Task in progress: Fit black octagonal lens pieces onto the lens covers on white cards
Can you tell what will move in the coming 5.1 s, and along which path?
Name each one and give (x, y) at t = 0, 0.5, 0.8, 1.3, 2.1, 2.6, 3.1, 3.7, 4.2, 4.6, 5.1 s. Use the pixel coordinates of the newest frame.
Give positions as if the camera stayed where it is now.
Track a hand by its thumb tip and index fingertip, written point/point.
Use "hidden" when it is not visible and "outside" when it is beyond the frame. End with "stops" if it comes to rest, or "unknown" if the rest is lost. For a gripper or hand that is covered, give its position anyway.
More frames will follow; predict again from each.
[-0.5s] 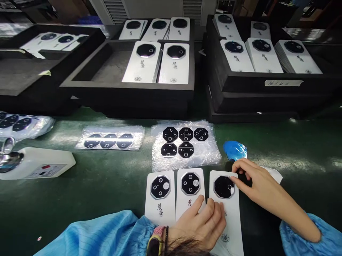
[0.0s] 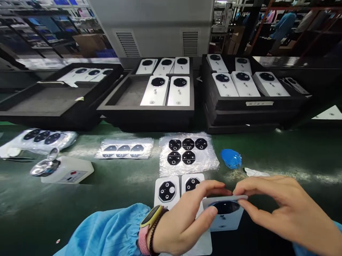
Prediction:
black octagonal lens piece: (224, 207) (210, 233) (183, 216) (187, 207) (176, 195) (182, 187) (181, 191) (184, 181) stops
white card with lens cover: (224, 213) (212, 229) (186, 228) (188, 212) (177, 208) (179, 210) (171, 207) (180, 214) (180, 214) stops
left hand: (213, 203)/(225, 184) (207, 234)/(215, 195) (196, 226)/(179, 175) (198, 215)/(198, 199) (189, 201)/(185, 187) (185, 201)/(176, 152) (176, 195)/(168, 149) (183, 204)/(182, 152) stops
right hand: (240, 193)/(236, 199) (233, 223)/(228, 244) (205, 192)/(207, 203) (204, 195)/(207, 200) (198, 184)/(186, 185) (200, 183)/(190, 183) (206, 177)/(195, 188) (193, 173)/(189, 171) (192, 171)/(189, 169) (195, 172)/(192, 171) (193, 169)/(186, 168)

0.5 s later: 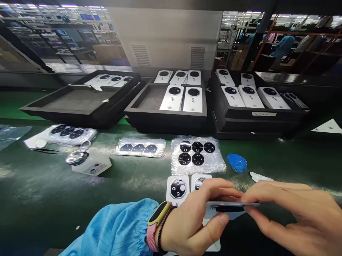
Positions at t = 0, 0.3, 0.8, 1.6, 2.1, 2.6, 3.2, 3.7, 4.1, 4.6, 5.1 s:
black octagonal lens piece: (230, 208) (213, 189) (214, 186) (204, 177) (209, 171) (209, 173) (208, 168) (208, 169) (208, 169) stops
white card with lens cover: (229, 210) (213, 202) (212, 193) (203, 189) (204, 192) (198, 188) (204, 196) stops
left hand: (225, 215)/(232, 181) (222, 199)/(214, 157) (219, 195)/(225, 177) (211, 186)/(216, 167) (207, 187)/(205, 144) (201, 180)/(198, 142) (206, 188)/(206, 146) stops
right hand: (249, 198)/(247, 212) (229, 173)/(231, 181) (227, 176)/(228, 182) (221, 170)/(212, 170) (223, 168)/(215, 168) (228, 164)/(222, 169) (216, 162)/(212, 161) (215, 161)/(212, 160) (217, 162)/(213, 162) (216, 159)/(210, 159) (215, 155)/(210, 162)

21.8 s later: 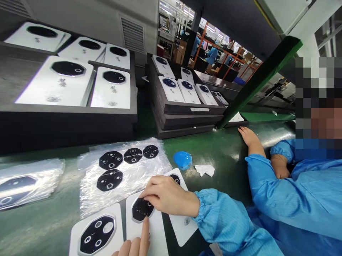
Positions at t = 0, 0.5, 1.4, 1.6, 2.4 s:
black octagonal lens piece: (142, 208) (142, 209) (135, 211) stops
right hand: (143, 197)/(135, 202) (142, 200)/(139, 204) (145, 197)/(130, 208) (146, 200)/(127, 208) (148, 198)/(132, 204)

